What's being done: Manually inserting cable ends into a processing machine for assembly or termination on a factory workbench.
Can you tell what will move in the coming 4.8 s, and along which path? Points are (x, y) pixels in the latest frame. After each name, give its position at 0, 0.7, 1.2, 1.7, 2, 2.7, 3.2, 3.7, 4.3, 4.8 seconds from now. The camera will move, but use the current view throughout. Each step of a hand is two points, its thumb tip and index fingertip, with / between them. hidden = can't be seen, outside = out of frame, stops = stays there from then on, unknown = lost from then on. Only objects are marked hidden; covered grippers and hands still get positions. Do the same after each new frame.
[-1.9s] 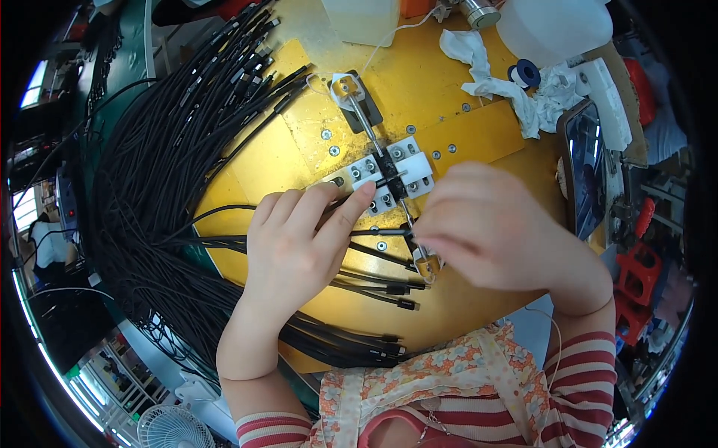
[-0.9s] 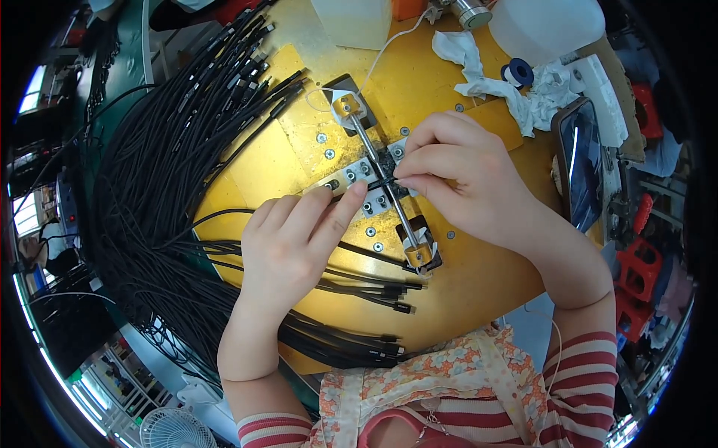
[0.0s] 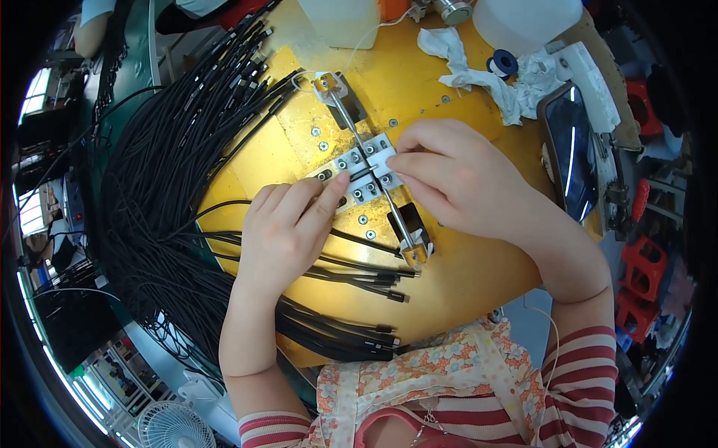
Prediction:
bundle of black cable ends: (323, 334) (321, 329) (312, 323) stops
handful of black cables: hidden hidden hidden hidden hidden hidden hidden (201, 162) (178, 188) (333, 250)
crumpled white tissue: (490, 86) (490, 86) (454, 115) (402, 156) (379, 161) (469, 48) (455, 46) (462, 46) stops
left hand: (321, 208)/(345, 174) (297, 322)/(294, 317) (194, 209)/(183, 183) (193, 208)/(182, 183) (197, 207)/(186, 183) (212, 192)/(201, 166) (212, 193)/(198, 171) (182, 183)/(177, 179) (171, 192)/(153, 178) (312, 219)/(320, 190)
right hand: (406, 180)/(400, 168) (400, 142)/(399, 129) (420, 126)/(431, 100) (389, 205)/(381, 185) (376, 193)/(367, 188) (472, 89)/(469, 68) (458, 91)/(452, 67) (444, 95)/(440, 80) (436, 107)/(430, 94) (394, 221)/(372, 203)

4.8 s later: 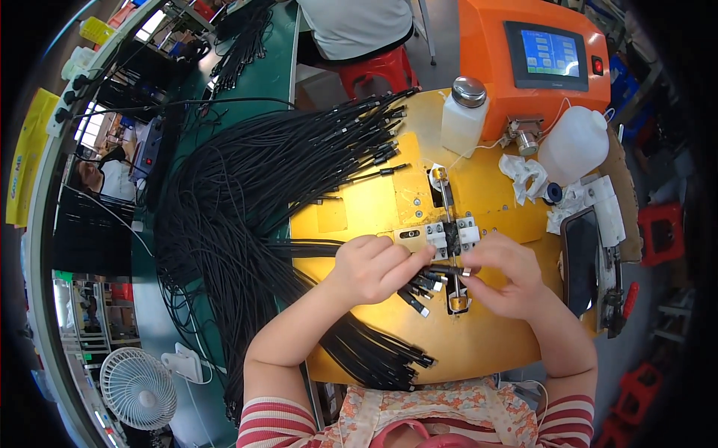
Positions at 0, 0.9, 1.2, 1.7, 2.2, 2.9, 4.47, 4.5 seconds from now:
handful of black cables: (415, 286) (419, 290) (418, 287) (411, 284) (410, 284) (395, 280) (413, 287) (413, 287)
black cable: (445, 270) (444, 248) (444, 243) (438, 243) (437, 242) hidden hidden hidden
left hand: (405, 261)/(425, 242) (423, 264)/(433, 248) (404, 266)/(430, 242) (407, 262)/(428, 242) (404, 262)/(426, 241) (393, 269)/(415, 246) (404, 263)/(430, 244) (405, 264)/(430, 244)
right hand: (463, 278)/(461, 258) (467, 251)/(467, 245) (462, 247)/(465, 241) (465, 259)/(464, 244) (465, 263)/(463, 246) (472, 266)/(467, 247) (466, 264)/(470, 258) (467, 266)/(470, 257)

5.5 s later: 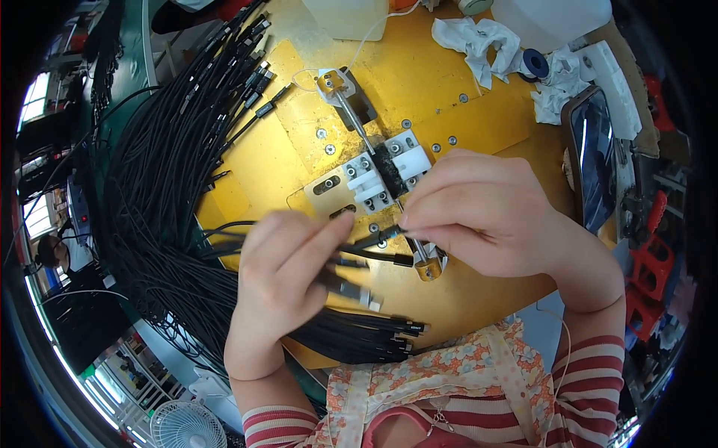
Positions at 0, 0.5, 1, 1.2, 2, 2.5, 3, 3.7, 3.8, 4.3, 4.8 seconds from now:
handful of black cables: (342, 282) (350, 284) (356, 250) (357, 251) (344, 263) (363, 297) (360, 259) (364, 259) (367, 261) (340, 279) (330, 348)
black cable: (385, 248) (386, 286) (386, 286) (386, 286) (386, 286) hidden hidden hidden hidden hidden hidden
black cable: (379, 236) (376, 232) (380, 178) (380, 179) (367, 186) hidden hidden hidden hidden hidden hidden
black cable: hidden hidden hidden hidden (382, 218) (383, 251) (382, 178) (384, 177) (383, 177) (374, 185) hidden
black cable: hidden hidden hidden hidden hidden hidden hidden hidden (376, 235) (379, 232) (375, 266)
left hand: (313, 258)/(341, 214) (357, 244)/(360, 221) (334, 223)/(366, 185) (338, 224)/(367, 182) (313, 237)/(326, 200) (360, 265)/(369, 236) (339, 222)/(364, 183) (340, 227)/(369, 181) (340, 227)/(368, 183) (313, 246)/(341, 205) (324, 286)/(341, 240)
right hand: (420, 236)/(412, 225) (417, 233)/(408, 220) (420, 182)/(408, 170) (420, 196)/(414, 180) (432, 234)/(419, 220) (427, 260)/(416, 252) (410, 180)/(412, 172) (409, 261)/(393, 249) (420, 250)/(403, 238) (421, 226)/(416, 219) (411, 253)/(410, 242)

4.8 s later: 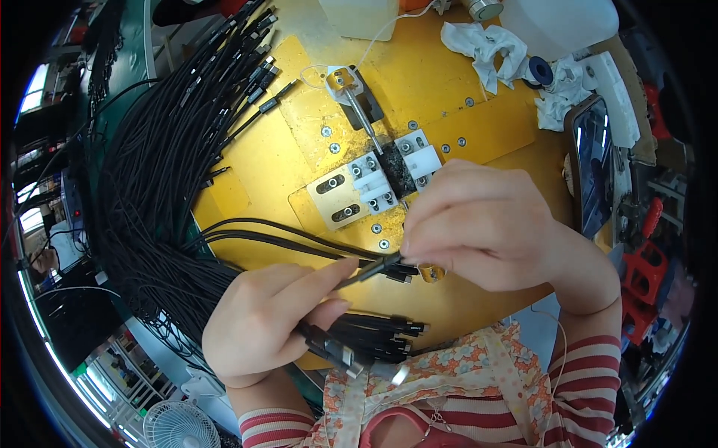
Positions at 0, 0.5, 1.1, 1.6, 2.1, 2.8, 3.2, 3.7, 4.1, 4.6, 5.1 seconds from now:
handful of black cables: (334, 347) (365, 260) (358, 256) (361, 259) (357, 252) (362, 250) (369, 268) stops
black cable: (379, 265) (386, 179) (389, 177) (375, 185) hidden hidden hidden hidden hidden hidden hidden
black cable: hidden hidden hidden (386, 226) (387, 180) (390, 177) (383, 180) hidden hidden hidden hidden
black cable: hidden hidden hidden hidden (371, 249) (375, 245) (388, 222) (381, 265) (385, 187) (384, 178) (379, 179)
left hand: (325, 285)/(345, 239) (334, 220)/(369, 184) (335, 227)/(372, 184) (326, 239)/(352, 197) (332, 231)/(370, 183) (334, 228)/(375, 178) (333, 232)/(366, 183) (367, 288)/(369, 254) (346, 222)/(364, 187) (339, 217)/(364, 180) (334, 215)/(362, 181)
right hand: (416, 253)/(416, 242) (415, 183)/(417, 175) (403, 267)/(400, 254) (428, 225)/(421, 217) (415, 180)/(411, 172) (418, 229)/(406, 213) (440, 227)/(437, 220) (421, 266)/(418, 257) (414, 197)/(410, 189) (430, 196)/(421, 171) (430, 202)/(417, 176)

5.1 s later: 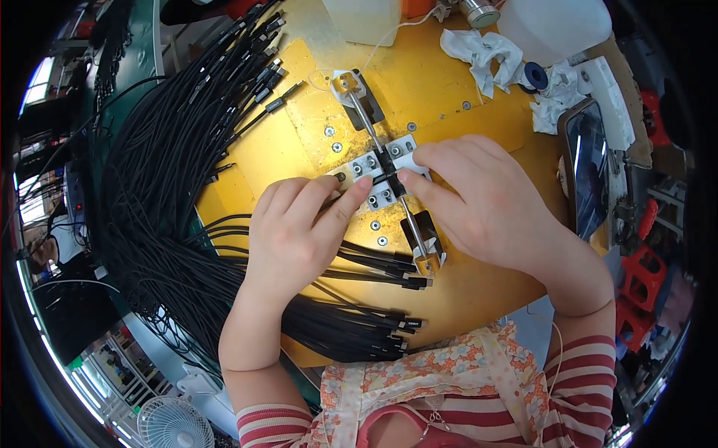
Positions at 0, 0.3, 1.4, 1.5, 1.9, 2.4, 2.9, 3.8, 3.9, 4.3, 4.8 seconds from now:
large pile of black cables: (168, 134) (168, 134) (168, 134) (168, 134) (168, 134) (188, 129) (172, 177) (113, 281) stops
bundle of black cable ends: (337, 333) (337, 333) (259, 356) (244, 329) (244, 329) (244, 329) (244, 329) (244, 329) (244, 329) (272, 363) (272, 370)
black cable: (381, 178) (363, 171) hidden hidden hidden hidden hidden hidden hidden hidden hidden
left hand: (337, 212)/(365, 180) (334, 198)/(343, 173) (233, 351)/(232, 343) (236, 320)/(235, 312) (154, 166)/(147, 159) (166, 70)/(168, 74) (163, 128)/(171, 138) (211, 233)/(160, 212) (242, 282)/(190, 251) (243, 322)/(212, 296) (243, 327)/(213, 306)
right hand: (430, 200)/(418, 176) (419, 185)/(405, 173) (418, 142)/(410, 139) (420, 147)/(410, 143) (399, 196)/(369, 190) (199, 37)/(201, 37) (172, 104)/(187, 86) (209, 185)/(162, 142) (230, 210)/(171, 183) (225, 193)/(181, 185) (224, 195)/(182, 185)

